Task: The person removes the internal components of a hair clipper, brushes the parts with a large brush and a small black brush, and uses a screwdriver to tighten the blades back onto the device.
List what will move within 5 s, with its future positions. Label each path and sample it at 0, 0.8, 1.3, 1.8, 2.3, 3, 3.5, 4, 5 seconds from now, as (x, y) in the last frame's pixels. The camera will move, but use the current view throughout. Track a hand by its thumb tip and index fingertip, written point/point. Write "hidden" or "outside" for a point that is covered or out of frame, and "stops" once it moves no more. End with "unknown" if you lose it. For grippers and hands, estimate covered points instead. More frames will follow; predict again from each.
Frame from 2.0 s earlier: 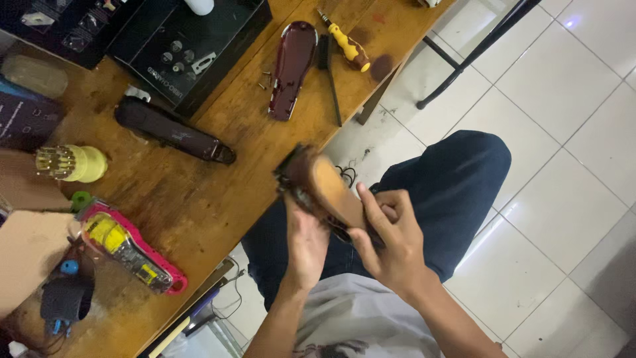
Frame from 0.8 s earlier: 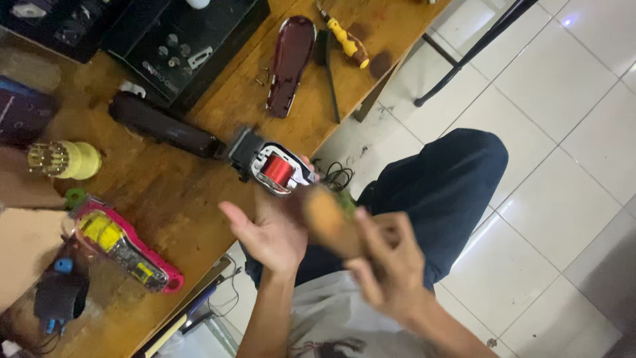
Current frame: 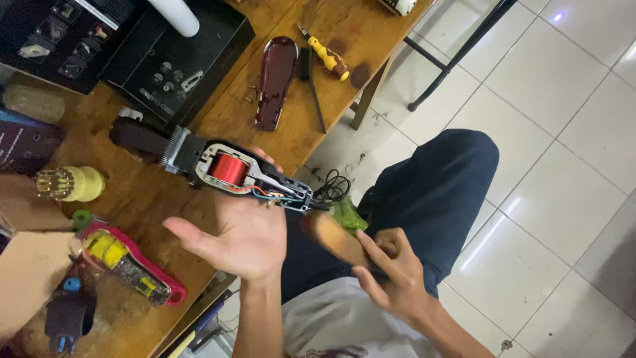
black corded hair clipper: (238, 174) (254, 177) (270, 165) (274, 172) (284, 186) (240, 186) (253, 189) (253, 197) (274, 205)
large wooden brush: (344, 245) (314, 240) (303, 255) (311, 225) (314, 180) (332, 226) (325, 229) (309, 242) (331, 203)
silver clipper blade: (174, 147) (194, 150) (215, 138) (219, 145) (248, 156) (187, 164) (205, 167) (201, 172) (237, 175)
left hand: (168, 229)/(234, 158) (180, 227)/(248, 155) (204, 204)/(261, 150) (204, 216)/(265, 155) (224, 219)/(284, 157) (180, 231)/(241, 167) (188, 237)/(258, 173) (187, 242)/(251, 175) (219, 234)/(268, 175)
right hand: (353, 265)/(359, 228) (332, 266)/(332, 228) (326, 281)/(321, 240) (330, 256)/(334, 216) (336, 220)/(344, 177) (347, 253)/(344, 213) (345, 257)/(341, 216) (334, 268)/(325, 228) (349, 229)/(350, 192)

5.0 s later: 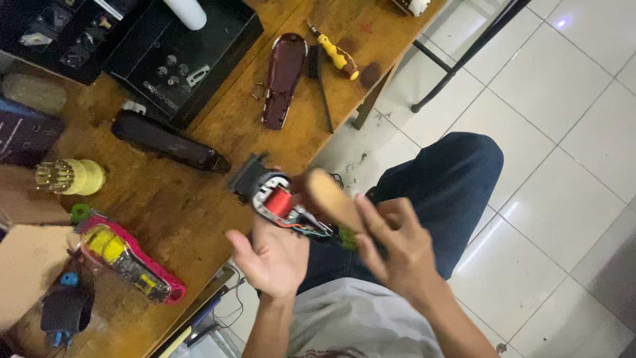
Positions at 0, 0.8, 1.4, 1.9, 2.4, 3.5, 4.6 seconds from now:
black corded hair clipper: (280, 204) (277, 207) (277, 190) (310, 184) (319, 193) (307, 203) (305, 202)
large wooden brush: (338, 204) (361, 189) (343, 239) (418, 190) (426, 189) (409, 66) (371, 43)
silver clipper blade: (243, 173) (239, 176) (233, 160) (273, 151) (299, 170) (272, 159) (294, 181)
left hand: (224, 233)/(274, 174) (220, 223)/(276, 174) (222, 213)/(277, 159) (333, 217)/(319, 173) (345, 210)/(316, 175) (308, 217)/(319, 183) (319, 218)/(300, 187)
right hand: (355, 230)/(357, 193) (372, 222)/(382, 190) (351, 261)/(358, 227) (421, 207)/(424, 177) (441, 200)/(415, 203) (389, 87)/(402, 76) outside

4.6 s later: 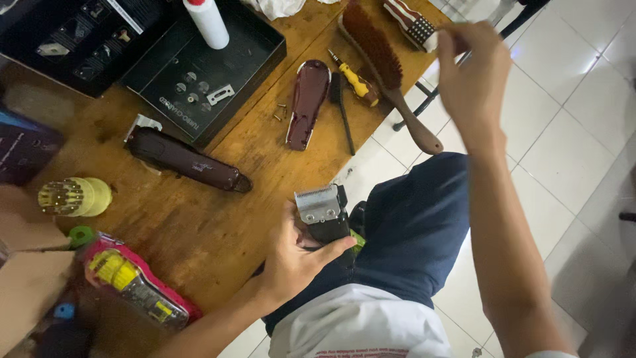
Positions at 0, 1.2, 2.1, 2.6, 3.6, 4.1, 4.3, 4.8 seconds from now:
black corded hair clipper: (330, 225) (328, 224) (318, 226) (302, 204) (226, 145) stops
stars-and-stripes screwdriver: (407, 20) (530, 112) (498, 218) (426, 146) outside outside outside outside
silver clipper blade: (318, 204) (324, 201) (317, 197) (298, 170) (205, 86) (200, 85) (196, 85) (196, 92)
left hand: (346, 240)/(323, 210) (347, 236)/(320, 210) (339, 234)/(305, 195) (329, 214)/(294, 175) (248, 139)/(206, 95) (243, 131)/(202, 91) (236, 130)/(201, 93) (238, 139)/(202, 103)
right hand: (439, 37)/(438, 33) (597, 143)/(565, 134) (509, 223)/(538, 206) (431, 167)/(435, 109) outside outside outside outside

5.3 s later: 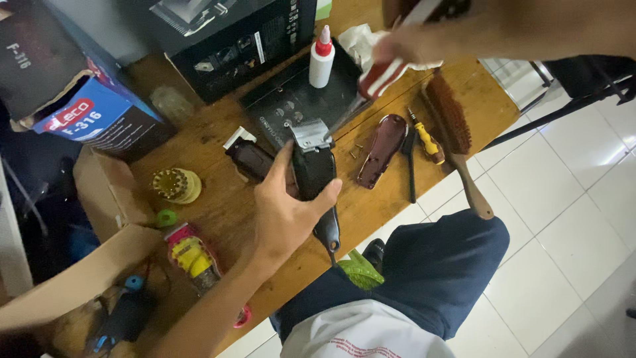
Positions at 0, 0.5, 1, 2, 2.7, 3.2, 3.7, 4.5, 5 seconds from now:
black corded hair clipper: (318, 181) (313, 183) (317, 178) (312, 180) (307, 175) (313, 176) (332, 138) (341, 133) (338, 140)
stars-and-stripes screwdriver: (386, 70) (407, 102) (395, 68) (355, 36) (336, 41) (372, 42) (400, 15) (405, 22) (408, 28)
silver clipper blade: (311, 134) (303, 141) (311, 134) (301, 129) (300, 129) (306, 125) (336, 91) (347, 87) (344, 92)
left hand: (338, 180)/(304, 138) (331, 188)/(297, 146) (335, 183)/(302, 141) (330, 172)/(300, 134) (322, 168)/(304, 142) (329, 167)/(307, 138) (350, 131)/(327, 116) (357, 130)/(341, 110) (355, 137)/(340, 108)
right hand: (400, 34)/(406, 28) (431, 124)/(418, 88) (419, 57)/(425, 29) (381, 19)/(400, 9) (354, 19)/(373, 11) (400, 12)/outside outside unknown

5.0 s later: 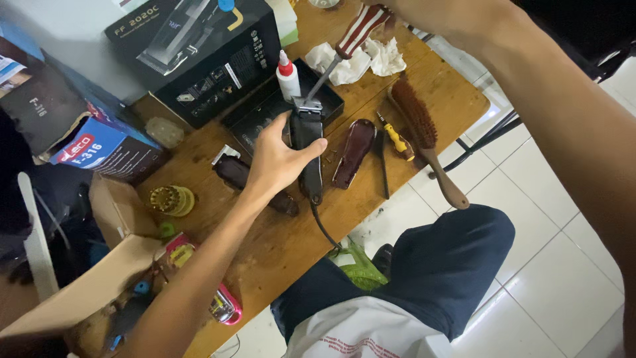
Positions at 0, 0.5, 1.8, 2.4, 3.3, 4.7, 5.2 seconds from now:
black corded hair clipper: (309, 147) (306, 156) (357, 260) (338, 239) (321, 183) (309, 154) (313, 154)
stars-and-stripes screwdriver: (353, 40) (342, 48) (489, 296) (460, 206) (437, 123) (351, 7) (362, 32)
silver clipper blade: (308, 104) (305, 113) (363, 221) (344, 204) (334, 161) (318, 142) (302, 131)
left hand: (323, 142)/(308, 119) (320, 153)/(301, 119) (377, 273)/(341, 233) (358, 251)/(323, 206) (338, 186)/(307, 149) (322, 154)/(303, 130) (326, 149)/(308, 128)
right hand: outside/(391, 11) (361, 13)/(373, 21) (517, 288)/(539, 228) (473, 229)/(477, 170) (451, 113)/(458, 87) (381, 52)/(367, 0) (381, 69)/(383, 41)

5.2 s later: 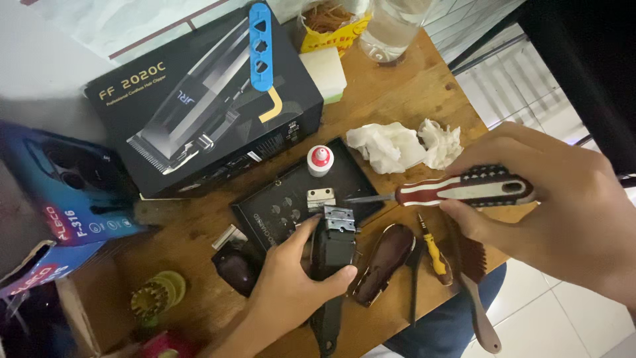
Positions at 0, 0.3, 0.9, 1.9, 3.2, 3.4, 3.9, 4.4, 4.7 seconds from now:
black corded hair clipper: (332, 266) (327, 270) (334, 335) outside outside outside outside outside outside
stars-and-stripes screwdriver: (445, 191) (487, 209) outside (504, 234) (512, 303) stops
small black brush: (413, 281) (413, 281) (413, 281) (413, 281) outside outside outside outside outside
left hand: (351, 270)/(330, 220) (344, 273)/(326, 223) outside/(344, 278) outside outside outside outside outside outside
right hand: (448, 210)/(459, 174) (479, 227)/(498, 185) outside (496, 224)/(513, 217) outside outside outside outside outside

